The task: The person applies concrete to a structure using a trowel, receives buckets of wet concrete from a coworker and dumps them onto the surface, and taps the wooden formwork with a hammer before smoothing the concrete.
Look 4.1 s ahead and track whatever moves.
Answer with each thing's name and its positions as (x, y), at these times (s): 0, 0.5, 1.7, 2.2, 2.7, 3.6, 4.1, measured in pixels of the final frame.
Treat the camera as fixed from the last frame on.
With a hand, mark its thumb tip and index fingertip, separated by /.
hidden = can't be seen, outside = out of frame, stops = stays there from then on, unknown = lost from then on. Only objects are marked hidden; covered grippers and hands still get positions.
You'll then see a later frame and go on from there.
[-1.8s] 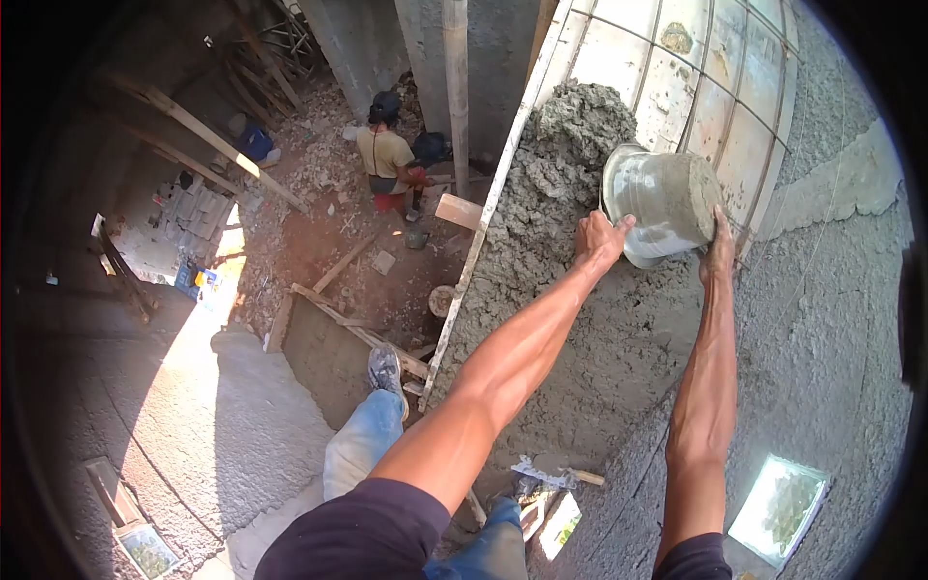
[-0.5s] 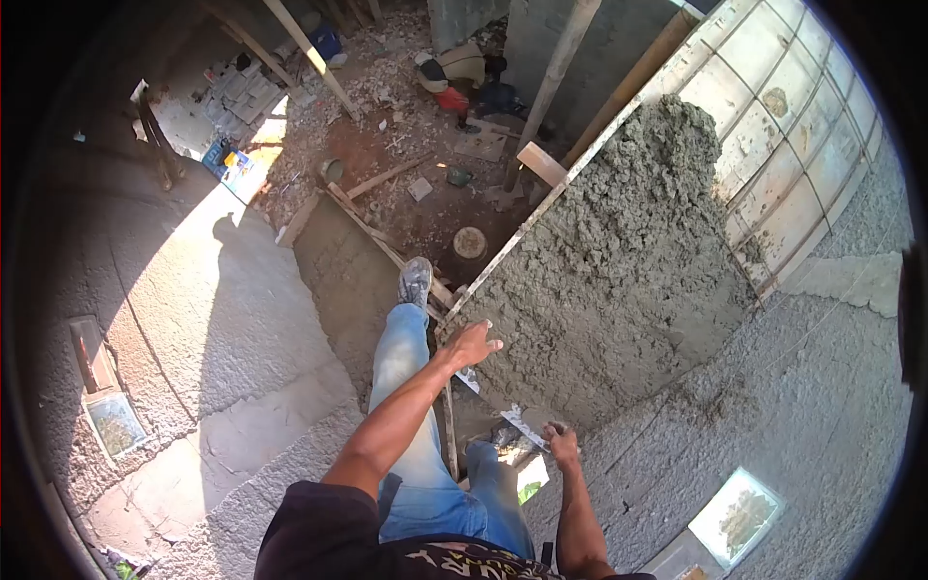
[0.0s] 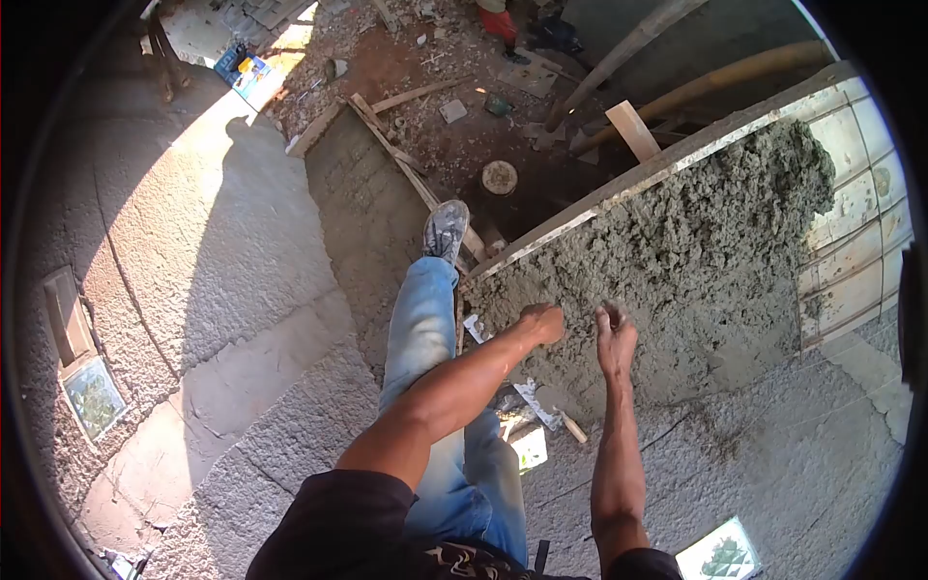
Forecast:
claw hammer: hidden hidden (451, 56) (451, 56) (533, 110) (636, 295) (889, 234)
left hand: (563, 341)/(548, 330) (567, 323)/(558, 319) (566, 319)/(561, 318) (559, 317)/(539, 313) (539, 241)/(522, 210) (638, 301)/(615, 297) (601, 293)/(589, 275)
right hand: (603, 311)/(608, 304) (571, 177)/(580, 174) (570, 176)/(582, 178) (511, 127)/(545, 124) (522, 116)/(533, 121) (588, 347)/(601, 344) (855, 244)/(834, 248)

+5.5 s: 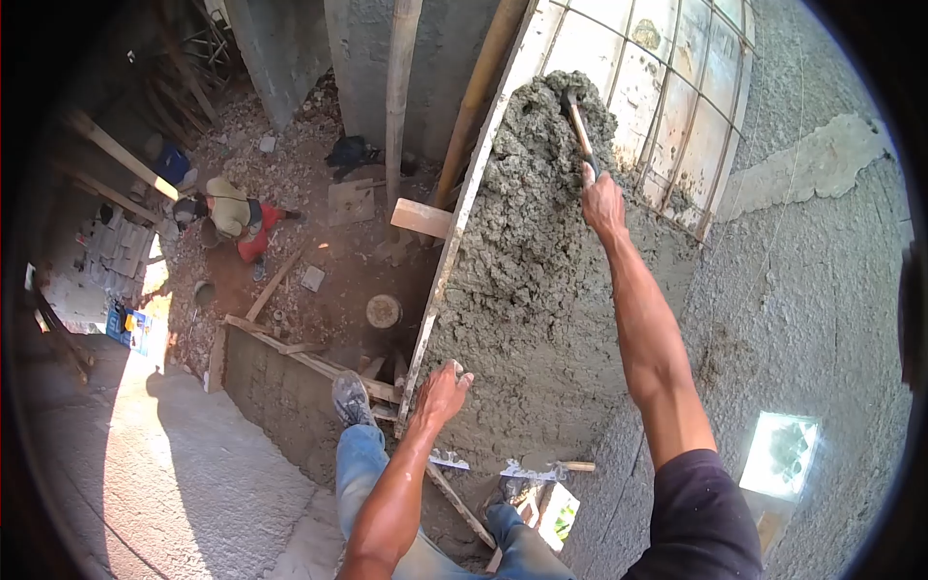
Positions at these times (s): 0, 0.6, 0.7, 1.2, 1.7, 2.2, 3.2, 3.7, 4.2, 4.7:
claw hammer: (581, 133) (597, 153) (606, 156) (557, 105) (560, 104) (570, 119) (639, 232) (632, 230) (610, 293) (542, 247)
left hand: (469, 378)/(454, 369) (466, 392)/(452, 387) (468, 389)/(454, 385) (464, 390)/(448, 386) (465, 388)/(448, 384) (468, 391)/(453, 387) stops
right hand: (585, 164)/(599, 184) (601, 184)/(599, 215) (600, 195)/(600, 215) (567, 132)/(580, 147) (572, 138)/(584, 155) (571, 148)/(579, 167) (614, 258)/(613, 273) (613, 260)/(609, 278) (615, 309)/(609, 335) (533, 269)/(528, 298)

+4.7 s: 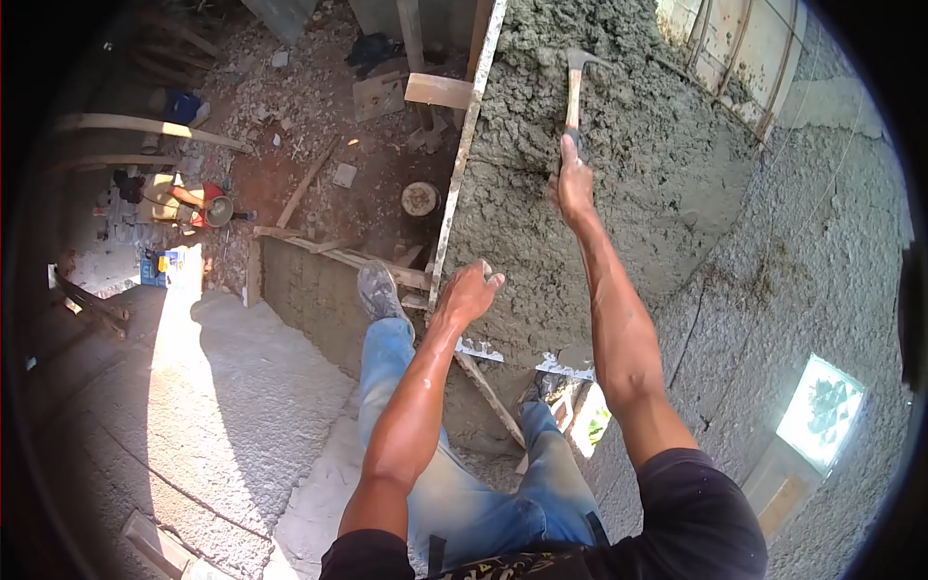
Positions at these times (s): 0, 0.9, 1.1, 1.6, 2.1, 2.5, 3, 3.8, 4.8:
claw hammer: (573, 104) (633, 28) (670, 104) (537, 58) (526, 246) (603, 162) (563, 299) (537, 298) (697, 164)
left hand: (500, 281)/(482, 277) (501, 277)/(483, 273) (490, 266)/(473, 265) (491, 271)/(473, 272) (490, 269)/(473, 268) (495, 279)/(479, 277) (486, 278)/(467, 277) (487, 279)/(466, 277) (479, 266)/(460, 266)
right hand: (568, 136)/(563, 169) (644, 58)/(647, 102) (675, 137)/(674, 170) (534, 89)/(521, 128) (534, 274)/(539, 301) (602, 196)/(594, 226) (566, 329)/(570, 350) (565, 322)/(583, 327) (701, 196)/(688, 228)

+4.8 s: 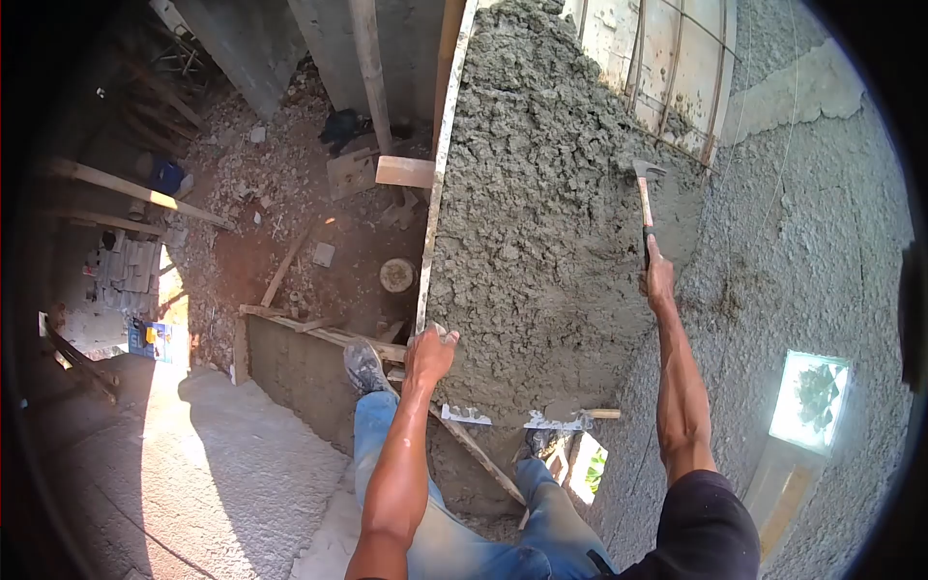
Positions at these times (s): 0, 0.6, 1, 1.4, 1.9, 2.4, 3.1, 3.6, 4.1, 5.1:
claw hammer: (645, 206) (553, 141) (538, 102) (509, 144) (530, 155) (520, 180) (545, 217) (607, 167) (649, 198) (476, 407)
left hand: (455, 335)/(438, 337) (465, 332)/(450, 333) (462, 328)/(447, 329) (458, 324)/(442, 326) (458, 342)/(445, 344) (461, 349)/(446, 347) (468, 352)/(451, 350) (471, 351)/(452, 348) (472, 354)/(450, 351) (484, 361)/(466, 362)
right hand: (653, 235)/(646, 268) (561, 184)/(557, 224) (531, 145)/(527, 184) (505, 175)/(501, 213) (537, 188)/(527, 226) (516, 213)/(512, 246) (551, 253)/(553, 291) (609, 196)/(599, 228) (650, 220)/(635, 247) (494, 426)/(505, 424)

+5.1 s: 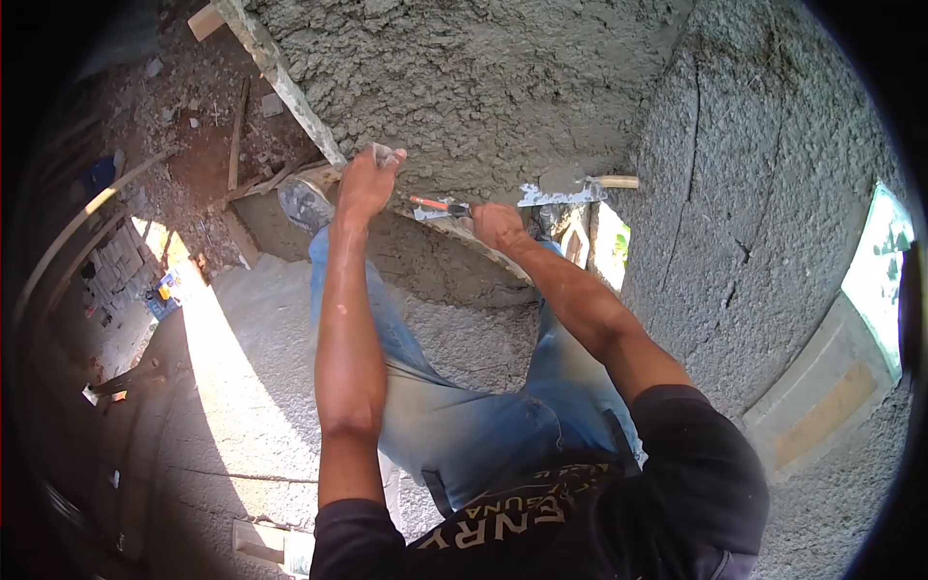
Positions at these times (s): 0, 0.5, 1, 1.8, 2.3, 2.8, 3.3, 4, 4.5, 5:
claw hammer: (435, 204) (601, 163) (416, 186) (315, 164) (244, 175) (217, 177) (204, 169) (224, 174) (227, 167) (256, 173)
wooden-handled trowel: (592, 181) (592, 181) (589, 181) (482, 129) hidden (409, 89) hidden (382, 132) outside (468, 17)
left hand: (401, 153)/(383, 161) (405, 152)/(386, 159) (429, 159)/(427, 180) (336, 148)/(343, 162) (256, 157)/(277, 167) (221, 158)/(243, 167) (205, 153)/(231, 158) (228, 155)/(249, 168) (233, 150)/(253, 157) (262, 156)/(282, 163)
right hand: (462, 223)/(480, 216) (622, 192)/(643, 204) (574, 195)/(584, 179) (497, 139)/(503, 126) unknown

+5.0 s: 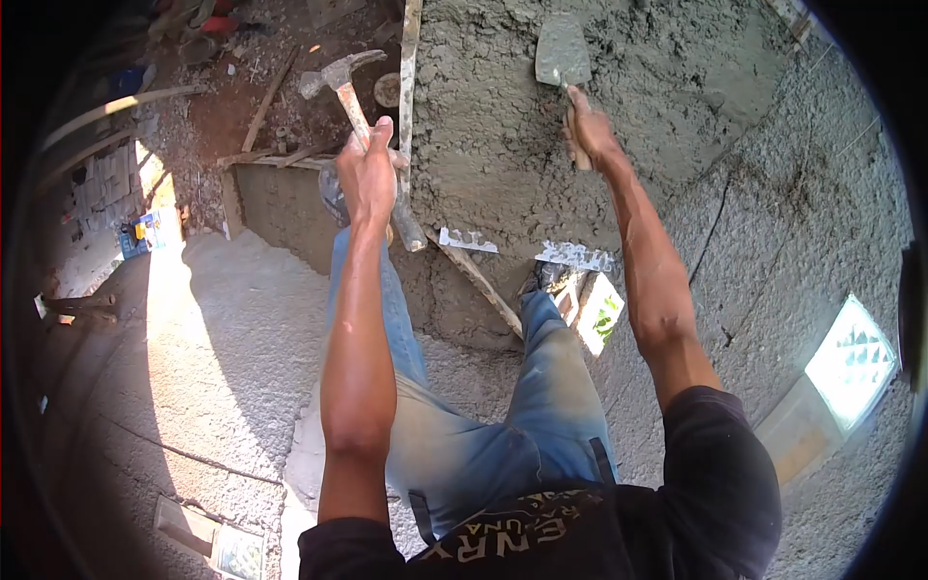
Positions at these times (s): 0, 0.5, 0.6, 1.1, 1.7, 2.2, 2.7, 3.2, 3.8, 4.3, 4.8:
gray plastic bucket: (199, 51) (199, 51) (199, 51) (199, 51) (199, 51) (199, 51) (199, 51) (199, 51) (199, 51) (199, 51) (271, 29)
claw hammer: (362, 133) (397, 150) (405, 150) (428, 193) (456, 273) (416, 153) (392, 159) (411, 227) (464, 219) (535, 90) (535, 90)
wooden-handled trowel: (566, 80) (463, 245) (491, 239) (610, 268) (752, 257) (851, 378) (851, 378) (851, 378) (801, 302) (602, 128) (597, 121)
left hand: (383, 120)/(390, 137) (435, 138)/(428, 147) (443, 142)/(434, 154) (463, 188)/(464, 200) (498, 283)/(493, 286) (452, 151)/(439, 171) (422, 155)/(415, 173) (436, 225)/(431, 242) (482, 220)/(474, 234) (428, 89)/(421, 110) (283, 76)/(239, 99)
right hand: (574, 88)/(568, 124) (476, 252)/(488, 255) (494, 243)/(507, 248) (625, 290)/(627, 304) (803, 399)/(815, 396) unknown

